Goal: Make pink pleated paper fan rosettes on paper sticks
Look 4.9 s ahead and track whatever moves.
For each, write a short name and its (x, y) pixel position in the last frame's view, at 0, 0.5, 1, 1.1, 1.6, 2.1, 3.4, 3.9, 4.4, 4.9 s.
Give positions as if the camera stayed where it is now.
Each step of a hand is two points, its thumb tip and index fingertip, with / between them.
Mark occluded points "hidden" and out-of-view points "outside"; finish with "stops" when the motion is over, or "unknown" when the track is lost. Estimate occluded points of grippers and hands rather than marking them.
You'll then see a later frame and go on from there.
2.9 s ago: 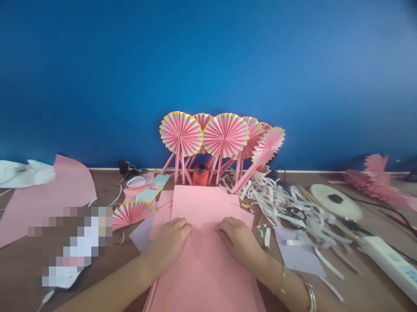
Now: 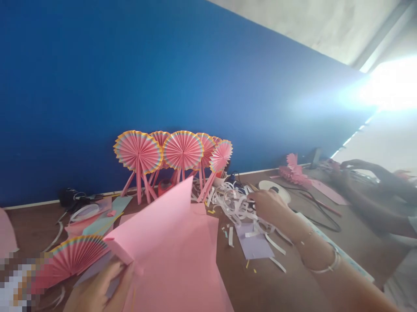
pink paper sheet: hidden (165, 212) (159, 219) (159, 221) (160, 244) (156, 212) (162, 198) stops
black-handled scissors: hidden (271, 220) (259, 219) (251, 219) (223, 232) (192, 247) (175, 267) stops
right hand: (264, 206)/(253, 206) (268, 221)/(268, 228) (256, 220)/(253, 217) (244, 231)/(239, 227) unknown

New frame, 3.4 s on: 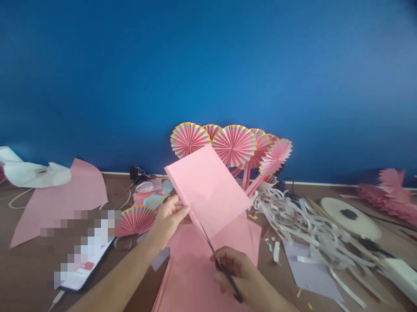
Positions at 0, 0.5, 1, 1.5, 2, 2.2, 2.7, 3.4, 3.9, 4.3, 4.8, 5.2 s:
pink paper sheet: (208, 191) (208, 190) (209, 190) (209, 191) (211, 192) (215, 195) (215, 196) (213, 200) (211, 203) (211, 204) (213, 211) (214, 212)
left hand: (196, 205)/(195, 196) (196, 204)/(195, 196) (195, 204)/(195, 196) (195, 205)/(194, 197) (196, 207)/(197, 197) (200, 210)/(200, 199) (201, 210)/(201, 200) (202, 213)/(204, 204) (202, 214)/(203, 204) (202, 213)/(204, 210) (198, 209)/(201, 217) (200, 210)/(202, 218)

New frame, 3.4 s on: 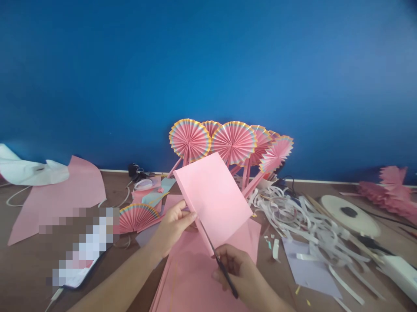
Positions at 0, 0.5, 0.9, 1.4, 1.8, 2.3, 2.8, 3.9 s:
pink paper sheet: (213, 198) (210, 200) (211, 201) (213, 209) (213, 210) (217, 212) (217, 212) (221, 216)
left hand: (202, 211)/(203, 202) (202, 212)/(203, 202) (202, 211)/(204, 208) (197, 207)/(200, 215) (199, 208)/(202, 216) (200, 210)/(203, 217) (201, 210)/(205, 217) (203, 213)/(205, 220)
right hand: (210, 274)/(212, 263) (209, 273)/(214, 264) (208, 273)/(216, 267) (206, 275)/(217, 264) (207, 274)/(218, 267) (207, 273)/(219, 267) (207, 275)/(217, 268) (212, 276)/(209, 249)

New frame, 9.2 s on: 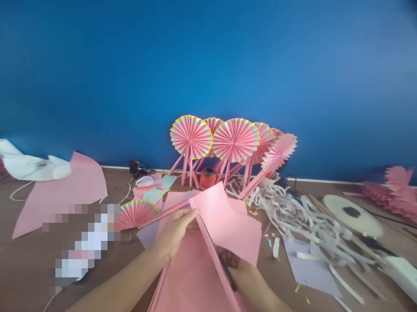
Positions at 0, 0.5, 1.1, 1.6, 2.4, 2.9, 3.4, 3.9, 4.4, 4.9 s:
pink paper sheet: (228, 224) (229, 225) (229, 224) (231, 224) (230, 221) (238, 223) (231, 225) stops
black-handled scissors: (222, 257) (222, 257) (221, 257) (220, 256) (216, 249) (218, 245) (227, 241) (235, 237) stops
folded pink paper stick: (216, 258) (217, 260) (217, 262) (217, 263) (216, 265) (215, 269) (206, 249) (215, 248) (226, 248) (212, 229)
left hand: (201, 209)/(205, 215) (204, 211)/(207, 219) (204, 212)/(208, 219) (204, 210)/(208, 220) (208, 214)/(212, 230) (215, 225)/(217, 242) (197, 205)/(200, 215) (208, 219)/(203, 228) (161, 207)/(164, 215) (137, 221)/(144, 217)
right hand: (214, 259)/(211, 262) (215, 268)/(211, 262) (215, 265)/(210, 258) (211, 266)/(214, 260) (214, 265)/(216, 257) (210, 259)/(217, 254) unknown

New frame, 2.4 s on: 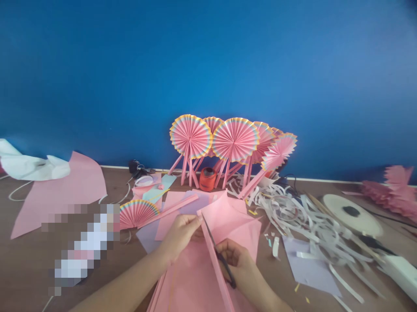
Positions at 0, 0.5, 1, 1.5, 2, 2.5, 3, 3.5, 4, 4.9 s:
pink paper sheet: (229, 221) (237, 224) (234, 207) stops
black-handled scissors: (216, 249) (217, 245) (226, 241) (235, 237) stops
folded pink paper stick: (216, 264) (215, 269) (206, 249) (215, 248) (225, 248) (211, 229) (227, 229) (246, 222) (227, 227) (225, 217)
pink pleated fan with one stick: (137, 213) (137, 213) (137, 213) (137, 213) (137, 213) (140, 208) (149, 202) (189, 241) (208, 242) (198, 214)
white tape backing strip: hidden hidden hidden hidden hidden hidden hidden (176, 242) (207, 244) (198, 215)
left hand: (208, 214)/(212, 229) (215, 225)/(217, 242) (197, 204)/(199, 214) (208, 219)/(203, 227) (160, 207)/(163, 215) (137, 221)/(143, 217) (136, 220)/(141, 223) (200, 222)/(200, 219) (209, 222)/(222, 219) (194, 199)/(199, 208)

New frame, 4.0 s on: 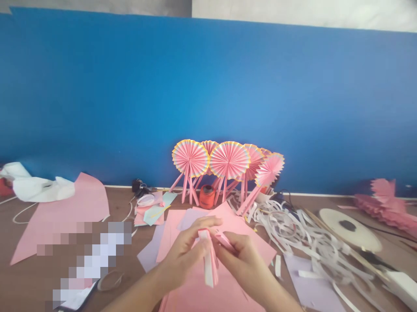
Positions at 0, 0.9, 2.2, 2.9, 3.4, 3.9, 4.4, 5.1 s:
folded pink paper stick: (225, 242) (223, 232) (234, 227) (227, 240) (224, 241) (225, 240) (223, 239) (249, 236)
pink pleated fan with one stick: (208, 257) (198, 229) (211, 232) (211, 242) (210, 242) (209, 241) (210, 241) (212, 232)
white tape backing strip: (207, 258) (198, 229) (211, 232) hidden hidden hidden hidden (225, 230)
left hand: (209, 237)/(220, 234) (194, 215)/(200, 223) (216, 234)/(218, 228) (216, 251)/(222, 252) (214, 251)/(221, 256) (215, 249)/(218, 256) (214, 249)/(220, 255) (214, 237)/(216, 232)
right hand: (213, 237)/(217, 257) (205, 236)/(209, 233) (223, 233)/(226, 234) (216, 241)/(220, 257) (216, 242)/(218, 258) (217, 241)/(220, 256) (216, 243)/(219, 255) (230, 226)/(234, 233)

